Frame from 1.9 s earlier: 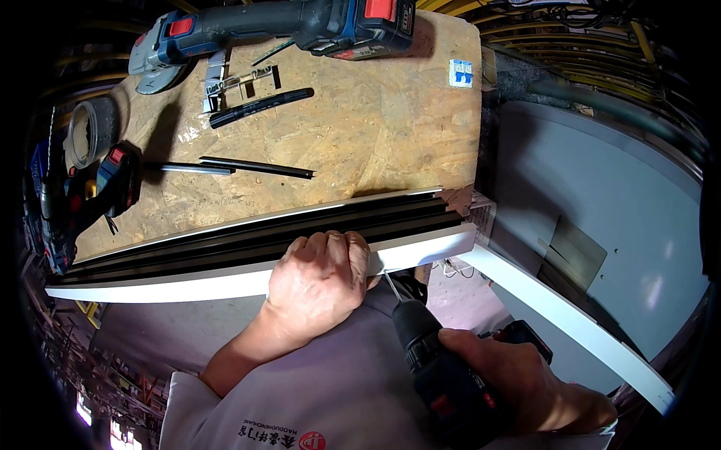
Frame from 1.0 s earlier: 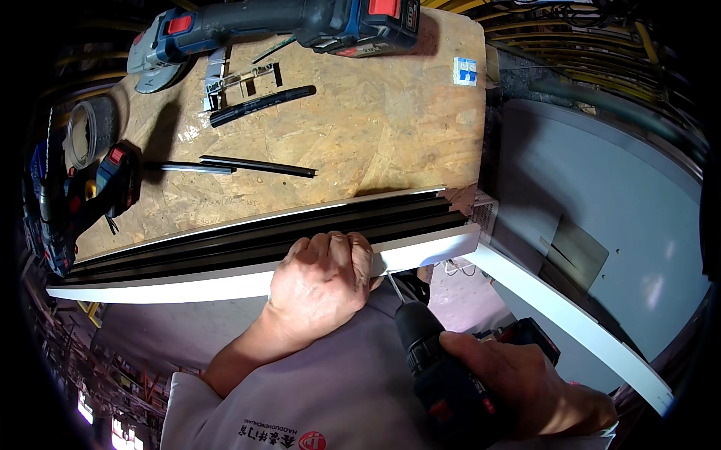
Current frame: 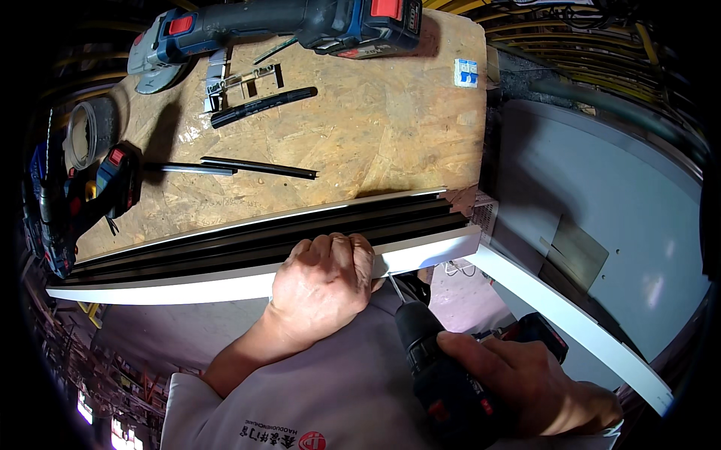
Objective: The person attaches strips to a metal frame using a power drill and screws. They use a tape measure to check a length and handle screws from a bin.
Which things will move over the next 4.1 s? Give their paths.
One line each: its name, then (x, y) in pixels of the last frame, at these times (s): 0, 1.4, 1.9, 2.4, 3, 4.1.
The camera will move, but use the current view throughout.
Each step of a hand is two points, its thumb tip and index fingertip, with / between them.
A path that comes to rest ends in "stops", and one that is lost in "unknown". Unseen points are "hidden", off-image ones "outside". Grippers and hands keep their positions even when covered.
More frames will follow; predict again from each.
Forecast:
blue cordless drill with thin drill bit: (446, 377) (495, 247) (469, 226) (469, 223) (472, 223) (479, 362)
long white and black metal frame: (282, 260) (277, 264) (280, 259) (277, 256) (275, 254) (256, 263)
left hand: (368, 282)/(355, 238) (347, 267)/(341, 231) (330, 264)/(328, 230) (327, 265)/(327, 227) (329, 268)/(330, 226) (365, 266)/(353, 234)
right hand: (447, 418)/(447, 334) (472, 265)/(505, 222) (452, 244)/(486, 197) (448, 243)/(485, 195) (453, 241)/(488, 195) (458, 382)/(495, 322)

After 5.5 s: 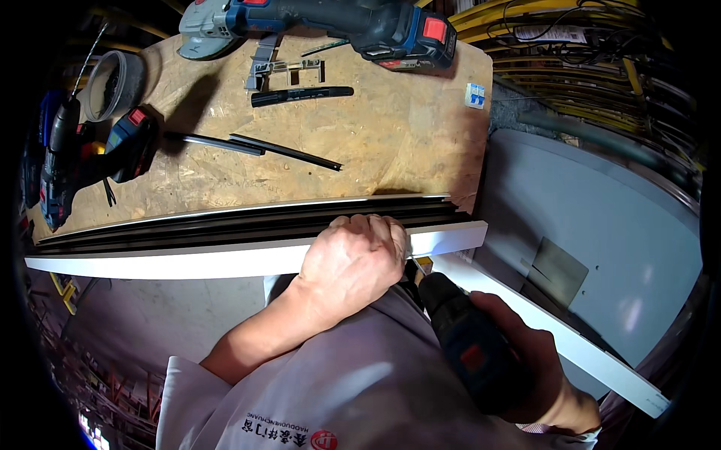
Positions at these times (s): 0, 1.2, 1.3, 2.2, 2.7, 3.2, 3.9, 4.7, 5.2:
blue cordless drill with thin drill bit: (473, 346) (510, 321) (508, 324) (597, 178) (504, 105) (513, 95) stops
long white and black metal frame: (276, 247) (278, 246) (280, 247) (226, 251) (182, 249) (159, 250) (216, 245) (206, 221) (260, 247)
left hand: (379, 245)/(376, 235) (368, 266)/(377, 225) (366, 268)/(376, 226) (444, 233)/(411, 203) (421, 202)/(402, 188) (255, 253)/(227, 229) (160, 263)/(149, 235) (132, 268)/(121, 234) (136, 290)/(109, 246)
right hand: (460, 389)/(472, 297) (477, 337)/(519, 298) (475, 338)/(517, 301) (603, 218)/(563, 115) (505, 92)/(488, 56) (498, 202)/(509, 182) (418, 237)/(463, 212) (398, 252)/(407, 237) (426, 257)/(446, 254)

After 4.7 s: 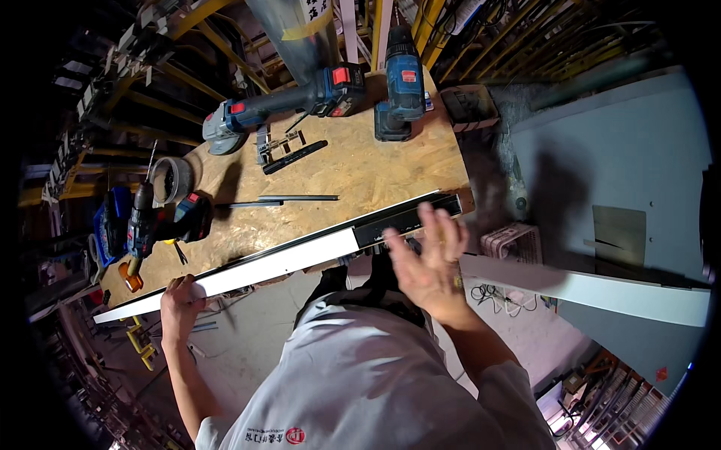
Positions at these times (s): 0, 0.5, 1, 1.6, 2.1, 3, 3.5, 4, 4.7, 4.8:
long white and black metal frame: (259, 268) (298, 277) (297, 271) (314, 251) (314, 250) (321, 245) (322, 246) (300, 252) (223, 281) (222, 281)
left hand: (201, 305)/(192, 280) (204, 319)/(183, 292) (195, 318)/(182, 283) (267, 294)/(239, 266) (270, 285)/(260, 251) (282, 288)/(280, 250) (282, 287)/(280, 250) (288, 292)/(283, 255) (318, 270)/(309, 238) (320, 266)/(313, 238)
right hand: (400, 250)/(390, 229) (460, 262)/(481, 253) (460, 266)/(472, 258) (426, 236)/(457, 214) (431, 220)/(453, 209) (435, 220)/(452, 195) (434, 223)/(452, 197) (439, 227)/(452, 201) (327, 174)/(325, 174) (334, 187)/(334, 185)

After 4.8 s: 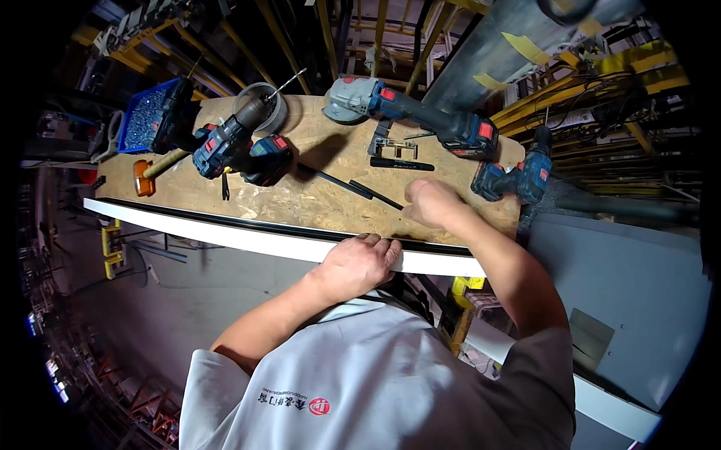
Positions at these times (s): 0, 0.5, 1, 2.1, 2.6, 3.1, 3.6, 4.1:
long white and black metal frame: (276, 241) (285, 242) (363, 259) (358, 252) (380, 261) (377, 257) stops
narrow black strip: (383, 199) (443, 193) (439, 274) (381, 233) (428, 274) (419, 271) stops
left hand: (387, 270)/(393, 243) (395, 278)/(402, 241) (408, 280)/(417, 264) (357, 257)/(353, 244) (384, 279)/(393, 268) (381, 276)/(394, 261) (376, 275)/(390, 260) (378, 275)/(387, 261)
right hand: (416, 206)/(414, 204) (457, 221)/(460, 221) (463, 289)/(472, 280) (429, 301)/(451, 263) (464, 284)/(476, 275) (455, 280)/(463, 272) stops

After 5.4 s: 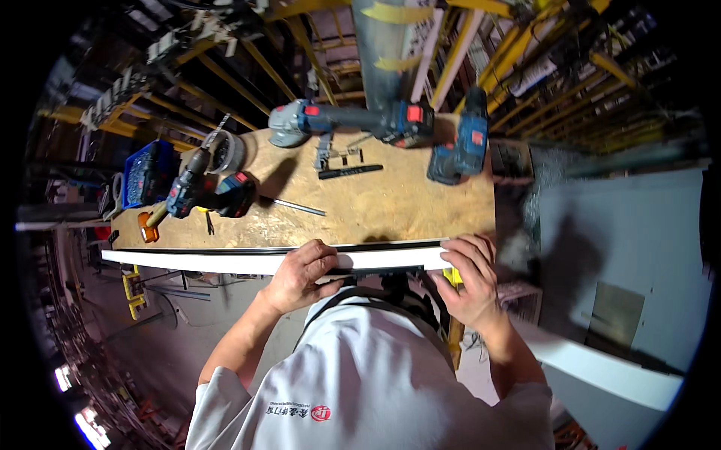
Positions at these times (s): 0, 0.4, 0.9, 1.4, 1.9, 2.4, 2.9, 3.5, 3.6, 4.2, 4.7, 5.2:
long white and black metal frame: (279, 262) (240, 263) (198, 261) (194, 259) (194, 259) (194, 259) (194, 259) (194, 259) (194, 259) (194, 259) (296, 253) (306, 269)
narrow black strip: (375, 271) (349, 275) hidden hidden hidden hidden hidden hidden hidden (387, 296) (372, 270) (372, 272)
blue cordless driver with long yellow bit: (161, 178) (161, 178) (161, 178) (161, 178) (161, 167) (108, 266) (214, 301) (212, 357) (248, 359) (399, 438) (476, 386) (470, 382)
small silver screw: hidden hidden hidden hidden hidden hidden hidden (166, 282) (181, 283) (297, 284) (457, 278) (441, 277)
left hand: (339, 284)/(342, 264) (286, 277)/(278, 269) (140, 191)/(143, 194) (166, 178)/(164, 178) (161, 173)/(160, 175) (156, 167)/(159, 168) (112, 211)/(110, 214) (154, 273)/(160, 274) (164, 272)/(171, 273) (271, 255)/(292, 263) (402, 275)/(408, 254) (402, 282)/(405, 265)
right hand: (439, 276)/(447, 257) (452, 260)/(450, 240) (290, 295)/(280, 277) (182, 200)/(197, 169) (182, 178)/(189, 155) (160, 276)/(152, 250) (253, 299)/(256, 276) (276, 330)/(257, 304) (297, 325)/(280, 301) (372, 400)/(392, 373) (442, 387)/(481, 369) (453, 399)/(485, 363)

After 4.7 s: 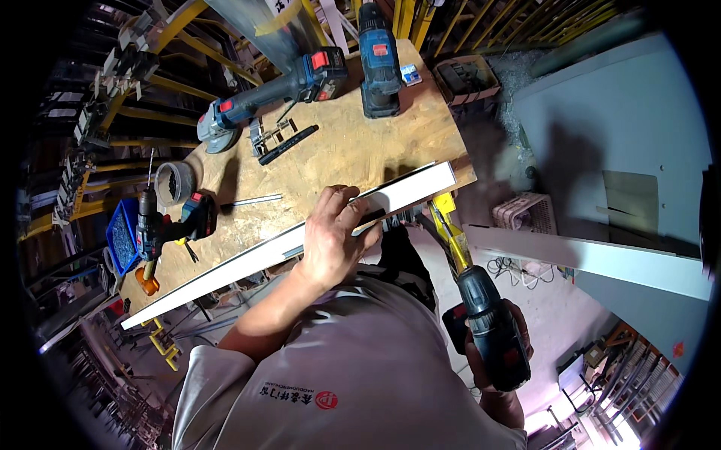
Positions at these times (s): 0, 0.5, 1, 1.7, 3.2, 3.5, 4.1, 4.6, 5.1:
long white and black metal frame: (282, 245) (297, 256) (319, 266) (327, 282) (331, 294) (325, 284) (288, 259) (264, 251) (272, 252)
blue cordless driver with long yellow bit: (492, 328) (483, 326) (472, 306) (448, 326) (416, 318) (396, 296) (425, 260) (480, 238) (580, 183)
small silver screw: (434, 208) (412, 213) (385, 220) (390, 221) (383, 216) (377, 203) hidden hidden hidden
left hand: (373, 226)/(366, 203) (377, 234)/(370, 215) (384, 237)/(372, 222) (375, 230)/(368, 230) (384, 246)/(370, 234) (377, 246)/(364, 235) (369, 239)/(361, 226) (364, 230)/(351, 220) (369, 232)/(361, 208)
right hand: (462, 336)/(497, 304) (472, 349)/(499, 296) (462, 344)/(480, 257) (427, 352)/(442, 273) (433, 325)/(397, 243) (432, 315)/(390, 231) (460, 299)/(417, 238) (435, 316)/(404, 236) (533, 261)/(538, 160)

